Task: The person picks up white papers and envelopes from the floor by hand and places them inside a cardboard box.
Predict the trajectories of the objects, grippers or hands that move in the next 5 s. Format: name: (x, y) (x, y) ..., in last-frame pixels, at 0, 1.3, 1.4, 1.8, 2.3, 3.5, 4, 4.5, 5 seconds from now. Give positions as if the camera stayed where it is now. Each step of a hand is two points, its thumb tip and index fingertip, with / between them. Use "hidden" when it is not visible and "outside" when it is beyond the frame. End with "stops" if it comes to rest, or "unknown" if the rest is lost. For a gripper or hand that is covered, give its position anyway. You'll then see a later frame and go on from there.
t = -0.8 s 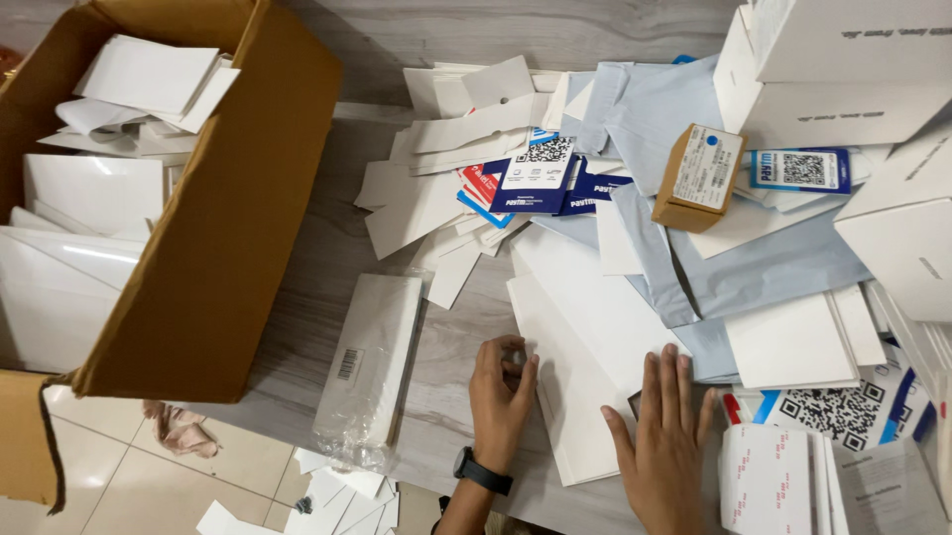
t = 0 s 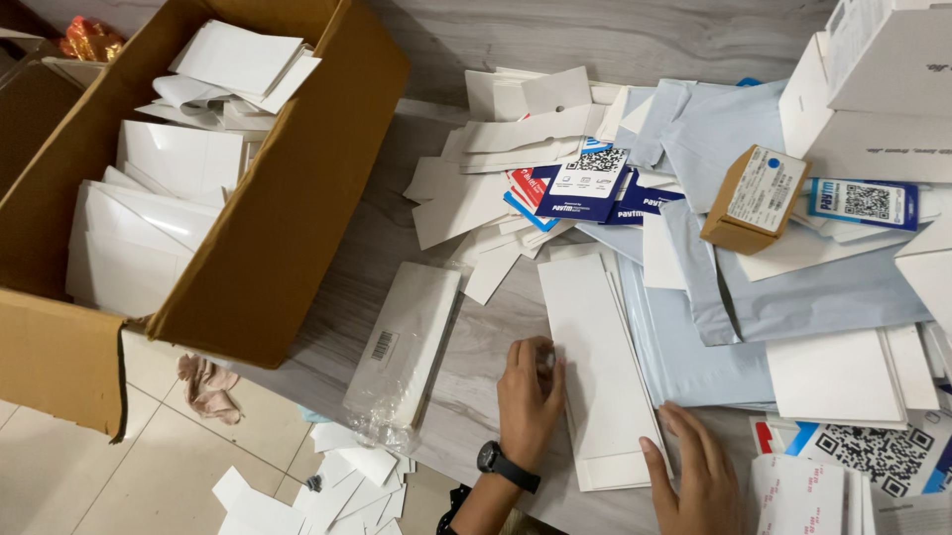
stack of long white envelopes: (598, 369) (588, 404) (586, 405) (559, 376) (622, 365) (602, 395) (614, 395) stops
left hand: (560, 359)/(550, 347) (579, 403)/(574, 396) (574, 405)/(570, 401) (568, 432)/(546, 422) (604, 419)/(577, 387) (561, 401)/(557, 385) (573, 403)/(563, 383) (573, 406)/(553, 374) (573, 404)/(557, 382)
right hand: (647, 444)/(668, 411) (630, 460)/(630, 432) (629, 464)/(626, 431) (619, 467)/(621, 423) (655, 423)/(659, 392) (619, 412)/(615, 388) (620, 417)/(621, 391) stops

